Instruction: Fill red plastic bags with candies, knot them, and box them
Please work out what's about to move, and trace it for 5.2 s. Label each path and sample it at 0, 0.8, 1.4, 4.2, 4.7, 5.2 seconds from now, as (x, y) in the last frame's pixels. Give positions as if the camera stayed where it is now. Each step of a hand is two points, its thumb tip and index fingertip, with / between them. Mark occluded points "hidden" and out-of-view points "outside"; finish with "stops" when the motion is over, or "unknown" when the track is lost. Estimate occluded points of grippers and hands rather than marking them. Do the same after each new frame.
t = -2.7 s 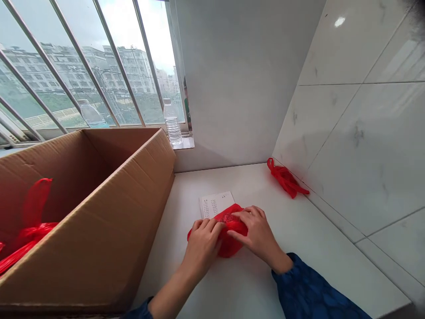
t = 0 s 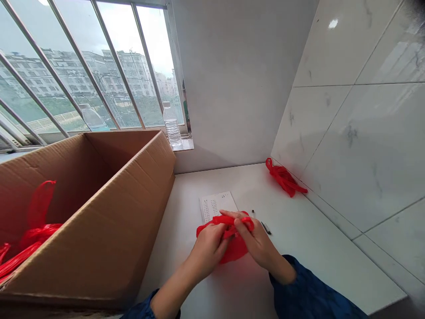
red plastic bag of candies: (229, 239) (226, 242) (241, 260) (64, 210) stops
red plastic bag of candies: (284, 179) (284, 179) (284, 179) (284, 179) (281, 174) (244, 187)
left hand: (231, 234)/(228, 244) (217, 216)/(226, 218) (213, 228)/(219, 228) unknown
right hand: (234, 225)/(223, 219) (240, 232)/(249, 240) (276, 247)/(279, 261) (268, 219)/(267, 230) (273, 184)/(275, 180) (261, 182)/(254, 182)

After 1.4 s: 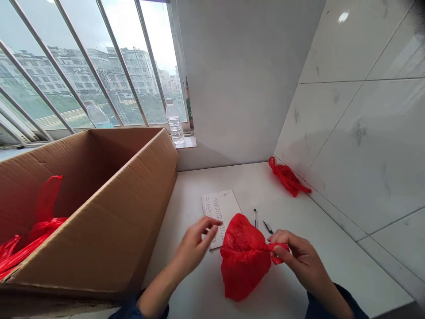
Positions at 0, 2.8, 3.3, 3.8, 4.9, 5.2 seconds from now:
red plastic bag of candies: (242, 257) (70, 203) stops
red plastic bag of candies: (288, 179) (288, 179) (285, 173) (246, 185) (223, 217) (222, 220)
right hand: (278, 246)/(281, 260) (270, 218)/(268, 229) (276, 182)/(278, 179) (264, 181)/(257, 181) (241, 213)/(241, 217) (238, 222)/(241, 215)

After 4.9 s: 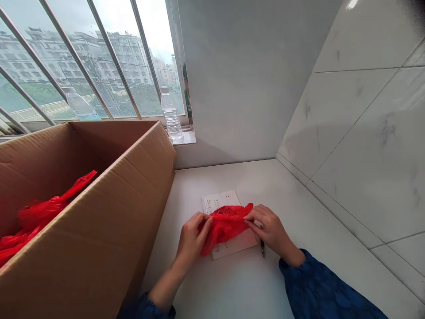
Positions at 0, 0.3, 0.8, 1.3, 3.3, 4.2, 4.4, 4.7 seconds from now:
red plastic bag of candies: (227, 224) (227, 230) (230, 232) (236, 235) (236, 246) (235, 246) (239, 248) (241, 244)
left hand: (210, 218)/(211, 225) (204, 222)/(208, 207) (202, 218)/(204, 220) (213, 243)/(216, 243) unknown
right hand: (247, 219)/(247, 224) (245, 230)/(247, 223) (252, 224)/(252, 227) (265, 215)/(265, 221) (305, 237)/(305, 232) (255, 226)/(239, 240) (244, 240)/(239, 236) (248, 239)/(250, 231)

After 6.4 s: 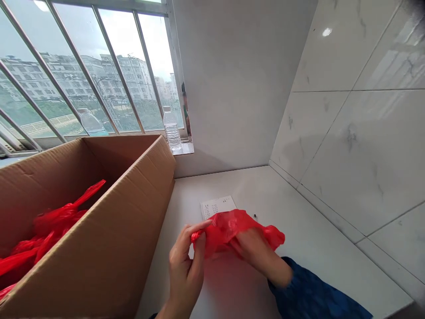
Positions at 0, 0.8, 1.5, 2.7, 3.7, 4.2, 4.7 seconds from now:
left hand: (202, 234)/(210, 223) (196, 232)/(202, 226) (199, 240)/(203, 228) (236, 242)/(230, 225) (201, 219)/(199, 227) (213, 226)/(201, 206) (219, 231)/(215, 213)

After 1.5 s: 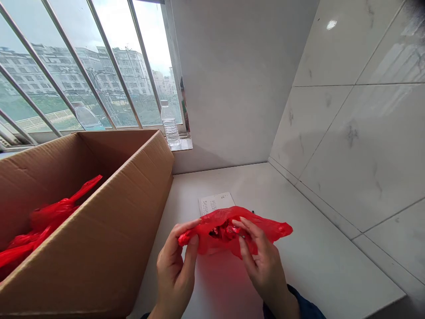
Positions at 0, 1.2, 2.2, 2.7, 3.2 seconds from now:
red plastic bag of candies: (227, 230) (225, 234) (220, 228) stops
left hand: (194, 236)/(199, 224) (232, 238)/(227, 221) (198, 215)/(196, 223) (210, 222)/(198, 202) (216, 226)/(213, 209)
right hand: (242, 239)/(239, 218) (236, 218)/(219, 217) (252, 240)/(258, 246) (222, 248)/(224, 204) (214, 243)/(214, 210)

